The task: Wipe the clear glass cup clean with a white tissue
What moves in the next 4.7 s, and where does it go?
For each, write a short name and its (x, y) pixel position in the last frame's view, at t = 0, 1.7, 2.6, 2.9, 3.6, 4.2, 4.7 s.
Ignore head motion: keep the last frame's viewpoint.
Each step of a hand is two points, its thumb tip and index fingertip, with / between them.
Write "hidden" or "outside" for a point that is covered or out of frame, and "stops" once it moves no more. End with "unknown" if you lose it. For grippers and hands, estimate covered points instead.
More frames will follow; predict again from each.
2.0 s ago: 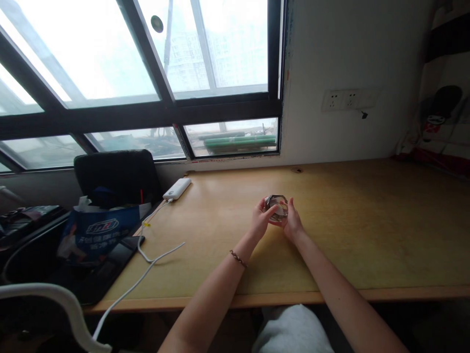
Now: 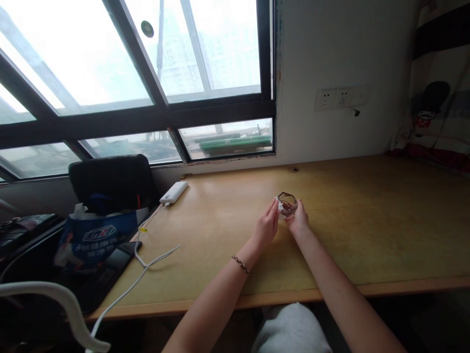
clear faceted glass cup: (287, 204) (263, 203) (284, 200) (282, 202) (278, 204) stops
white tissue: (281, 207) (259, 208) (279, 208) (268, 207) (262, 207) (265, 204) (280, 224)
left hand: (278, 215)/(281, 201) (281, 215)/(285, 204) (276, 215)/(278, 200) (281, 219)/(288, 206) (272, 212)/(276, 210) (272, 211)/(272, 212) (281, 213)/(283, 221)

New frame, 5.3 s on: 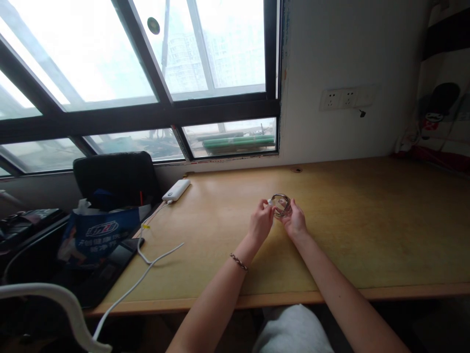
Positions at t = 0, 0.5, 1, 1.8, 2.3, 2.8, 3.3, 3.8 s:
clear faceted glass cup: (281, 205) (278, 204) (276, 205) (277, 208) (284, 203) (285, 207) (269, 203) (290, 189)
white tissue: (269, 203) (280, 219) (270, 206) (263, 202) (266, 214) (273, 226) (266, 220) (266, 220)
left hand: (275, 209)/(275, 211) (281, 209)/(284, 208) (269, 207)/(271, 200) (264, 211)/(274, 206) (263, 208)/(267, 213) (278, 210)/(282, 214) (268, 205)/(272, 208) (263, 202)/(273, 209)
right hand: (290, 200)/(286, 199) (288, 201)/(284, 200) (286, 201)/(283, 197) (288, 200)/(282, 199) (297, 199)/(289, 197) (294, 201)/(286, 202) (276, 209)/(273, 202) (291, 195)/(289, 193)

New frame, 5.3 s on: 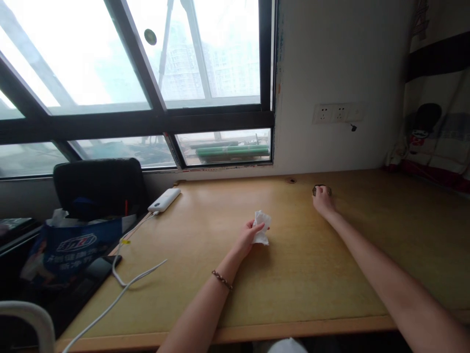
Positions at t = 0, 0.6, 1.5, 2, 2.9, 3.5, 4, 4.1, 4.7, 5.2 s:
white tissue: (261, 227) (271, 229) (268, 233) (273, 233) (268, 223) (265, 221) (264, 221) (260, 221) (270, 226) (268, 227)
left hand: (264, 224)/(267, 223) (268, 229)/(269, 228) (261, 225)/(261, 215) (265, 226)/(267, 224) (263, 225)/(265, 227) (265, 226)/(263, 218) (263, 225)/(262, 216) (259, 223)/(258, 214) (263, 229)/(263, 226) (257, 229)/(260, 223)
right hand: (313, 196)/(315, 190) (280, 221)/(279, 222) (274, 226)/(273, 224) (283, 219)/(279, 222) (272, 232)/(273, 225) (277, 225)/(281, 218) (271, 230)/(273, 225) (272, 230)/(275, 228) (278, 225)/(276, 221) (282, 224)/(281, 220)

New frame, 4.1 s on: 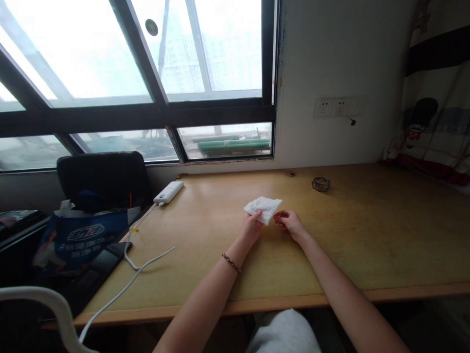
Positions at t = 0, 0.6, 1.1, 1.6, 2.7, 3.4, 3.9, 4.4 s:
white tissue: (263, 209) (272, 214) (270, 215) (274, 216) (272, 210) (273, 211) (275, 213) (277, 218)
left hand: (262, 210)/(261, 203) (265, 216)/(266, 214) (260, 216)/(262, 211) (262, 220)/(265, 218) (271, 217)/(274, 214) (272, 219)/(274, 216) (274, 221)/(276, 221) (277, 225)/(279, 223)
right hand: (274, 217)/(276, 216) (280, 213)/(278, 210) (284, 212)/(282, 208) (288, 207)/(285, 209) (293, 200)/(280, 200) (286, 204)/(271, 211) (284, 205)/(270, 211) (291, 201)/(274, 205)

